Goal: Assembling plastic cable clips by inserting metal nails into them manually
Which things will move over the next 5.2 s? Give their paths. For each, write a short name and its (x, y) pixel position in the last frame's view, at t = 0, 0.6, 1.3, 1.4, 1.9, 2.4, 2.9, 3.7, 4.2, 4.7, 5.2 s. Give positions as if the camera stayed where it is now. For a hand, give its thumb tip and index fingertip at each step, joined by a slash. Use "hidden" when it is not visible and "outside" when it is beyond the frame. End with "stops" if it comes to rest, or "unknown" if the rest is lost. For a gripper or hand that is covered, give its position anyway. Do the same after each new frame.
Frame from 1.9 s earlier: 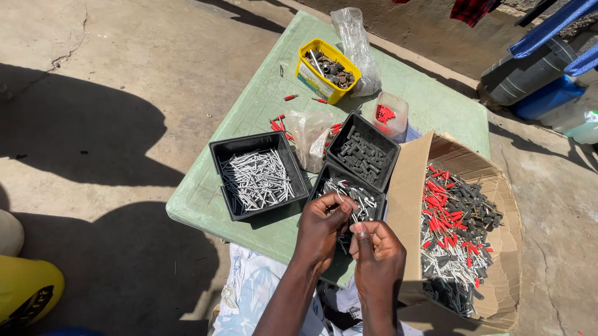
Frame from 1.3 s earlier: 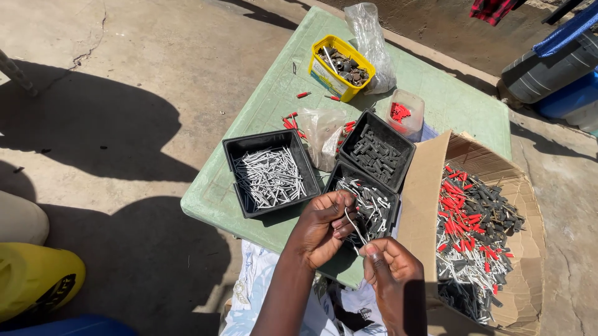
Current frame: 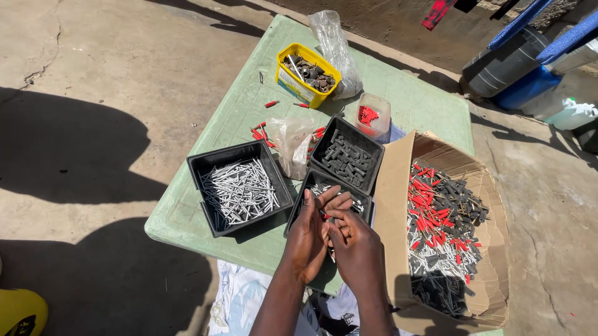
thin white pin: hidden hidden hidden hidden hidden (336, 207) (363, 225) (382, 261) (408, 260) (376, 230) hidden
left hand: (305, 193)/(339, 188) (316, 195)/(337, 188) (299, 189)/(318, 184) (298, 189)/(317, 185) (295, 187)/(313, 184) (335, 205)/(336, 197) (326, 238)/(353, 221) (364, 249)/(378, 251) (345, 225)/(351, 229) (339, 208)/(338, 220) (333, 213)/(345, 202)
right hand: (329, 226)/(328, 214) (430, 228)/(441, 220) (349, 218)/(348, 211) (344, 218)/(342, 209) (338, 217)/(337, 210) (344, 211)/(340, 211) (352, 225)/(356, 228) (393, 263)/(395, 269) (430, 264)/(431, 276) (395, 231)/(392, 239) (333, 192)/(327, 190)

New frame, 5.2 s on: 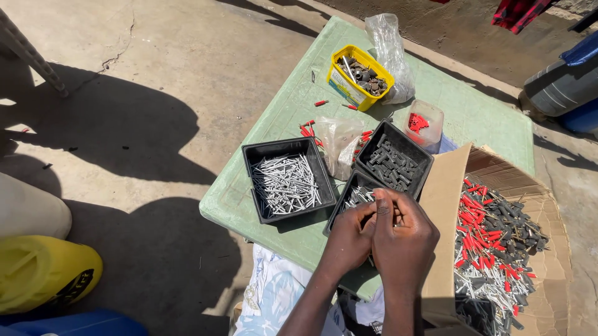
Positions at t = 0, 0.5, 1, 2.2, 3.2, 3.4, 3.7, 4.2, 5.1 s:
black plastic clip sleeve: hidden (390, 228) (373, 210) hidden hidden hidden hidden hidden hidden
black plastic clip sleeve: hidden hidden hidden hidden (368, 213) (373, 222) (379, 231) (388, 233) (397, 214)
thin white pin: hidden hidden hidden hidden (377, 218) (375, 219) (370, 221) (382, 223) (394, 196)
left hand: (379, 217)/(392, 208) (395, 226)/(396, 232) (378, 210)/(383, 210) (392, 173)/(396, 173) (354, 224)/(357, 215) (365, 223)/(355, 203) (381, 230)/(377, 226) (400, 225)/(399, 227) (396, 209)/(397, 211)
right hand: (384, 196)/(377, 193) (403, 234)/(406, 222) (410, 242)/(407, 239) (492, 272)/(487, 266) (367, 214)/(371, 211) (375, 224)/(375, 215) (382, 244)/(382, 236) (386, 242)/(375, 251) (401, 219)/(391, 231)

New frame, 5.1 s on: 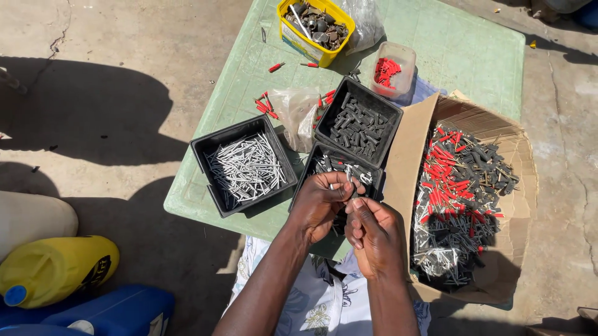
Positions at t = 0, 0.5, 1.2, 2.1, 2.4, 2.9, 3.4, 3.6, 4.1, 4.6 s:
black plastic clip sleeve: (354, 194) (358, 207) (355, 223) (348, 224) (342, 225) (339, 229) (342, 224) (340, 224) (289, 179) (321, 224)
thin white pin: (349, 175) (355, 197) (376, 226) (368, 235) (362, 241) (357, 249) (339, 216) (339, 232) (337, 241) (302, 162)
left hand: (354, 188)/(354, 191) (359, 203)/(365, 205) (343, 219)/(347, 223) (345, 224)/(346, 217) (340, 223)/(338, 215) (338, 222)/(339, 214) (342, 216)/(349, 212) (340, 213)/(346, 213) (284, 173)/(291, 167) (317, 218)/(324, 215)
right hand: (356, 201)/(348, 211) (359, 219)/(352, 224) (364, 229)/(365, 219) (354, 231)/(355, 219) (348, 235)/(351, 223) (342, 241)/(348, 229) (341, 233)/(330, 243) (341, 235)/(332, 245) (344, 261)/(337, 277) (296, 174)/(298, 175)

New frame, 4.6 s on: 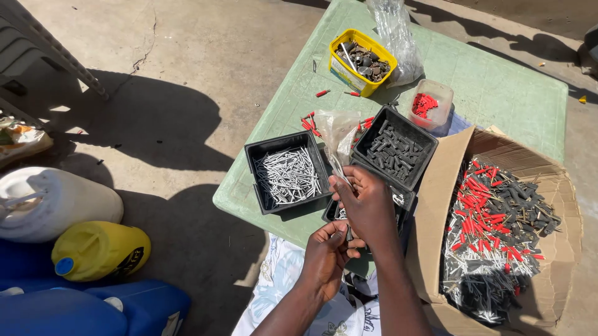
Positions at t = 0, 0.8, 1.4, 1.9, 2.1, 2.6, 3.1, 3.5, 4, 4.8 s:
black plastic clip sleeve: (349, 233) (364, 230) hidden hidden hidden hidden hidden hidden hidden hidden
black plastic clip sleeve: hidden hidden hidden (366, 221) (365, 224) (366, 230) (367, 227) (357, 218) (355, 221) (350, 227)
thin white pin: hidden hidden hidden (360, 211) (359, 213) (368, 237) (372, 240) (366, 240) (322, 166) hidden
left hand: (346, 227)/(353, 225) (360, 226)/(367, 222) (348, 217)/(358, 221) (364, 215)/(368, 213) (363, 217)/(365, 214) (368, 222)/(368, 223) (371, 229)/(369, 218) (358, 217)/(359, 204) (355, 233)/(354, 226) (356, 231)/(344, 223)
right hand: (333, 179)/(334, 181) (384, 217)/(385, 207) (359, 188)/(368, 179) (369, 230)/(369, 222) (366, 232)/(360, 237) (372, 243)/(363, 247) (376, 248)/(368, 252) (370, 253)/(362, 259) (329, 185)/(325, 170) (350, 220)/(350, 221)

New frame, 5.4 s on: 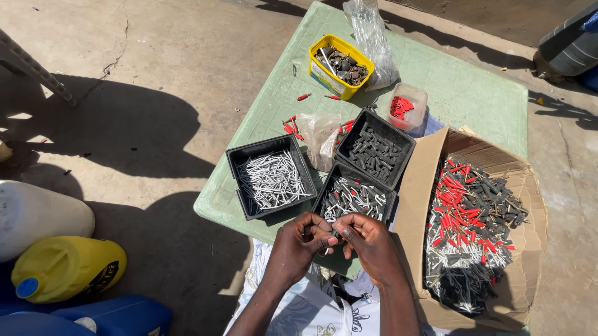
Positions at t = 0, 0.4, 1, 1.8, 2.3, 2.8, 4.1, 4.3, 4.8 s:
black plastic clip sleeve: (335, 234) (315, 219) (260, 162) hidden hidden hidden hidden hidden hidden
left hand: (338, 239)/(329, 232) (317, 222)/(311, 214) (268, 164)/(258, 160) (340, 182)/(347, 183) (327, 206)/(334, 208) (327, 206)/(334, 209) (348, 149)/(349, 139) (325, 171)/(332, 171) (312, 191)/(320, 193)
right hand: (337, 224)/(333, 229) (362, 205)/(355, 208) (337, 191)/(328, 184) (381, 232)/(378, 224) (351, 192)/(355, 179) (349, 193)/(347, 180) (375, 208)/(371, 202) (358, 187)/(353, 178) (353, 190)/(349, 181)

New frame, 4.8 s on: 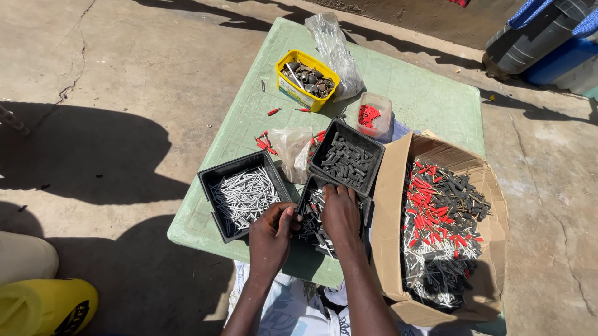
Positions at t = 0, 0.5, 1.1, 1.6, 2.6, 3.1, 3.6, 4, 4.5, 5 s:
black plastic clip sleeve: hidden hidden (328, 223) (330, 225) (347, 246) (335, 243) (324, 239) (317, 237) (362, 230) (355, 231)
thin white pin: hidden hidden (320, 211) (322, 213) (365, 237) (433, 235) (323, 197) hidden hidden hidden
left hand: (290, 208)/(298, 208) (298, 212)/(308, 214) (331, 218)/(333, 218) (330, 220)/(332, 222) (355, 247)/(342, 256) (332, 248)/(329, 265) (329, 249)/(338, 256) (320, 245)/(323, 230) (357, 231)/(362, 231) (351, 227)/(349, 228)
right hand: (331, 201)/(326, 192) (330, 207)/(330, 207) (334, 232)/(330, 239) (335, 234)/(328, 251) (375, 228)/(374, 232) (465, 232)/(463, 234) (346, 201)/(342, 196) (377, 225)/(368, 224) (376, 235)/(368, 225) (364, 238)/(363, 233)

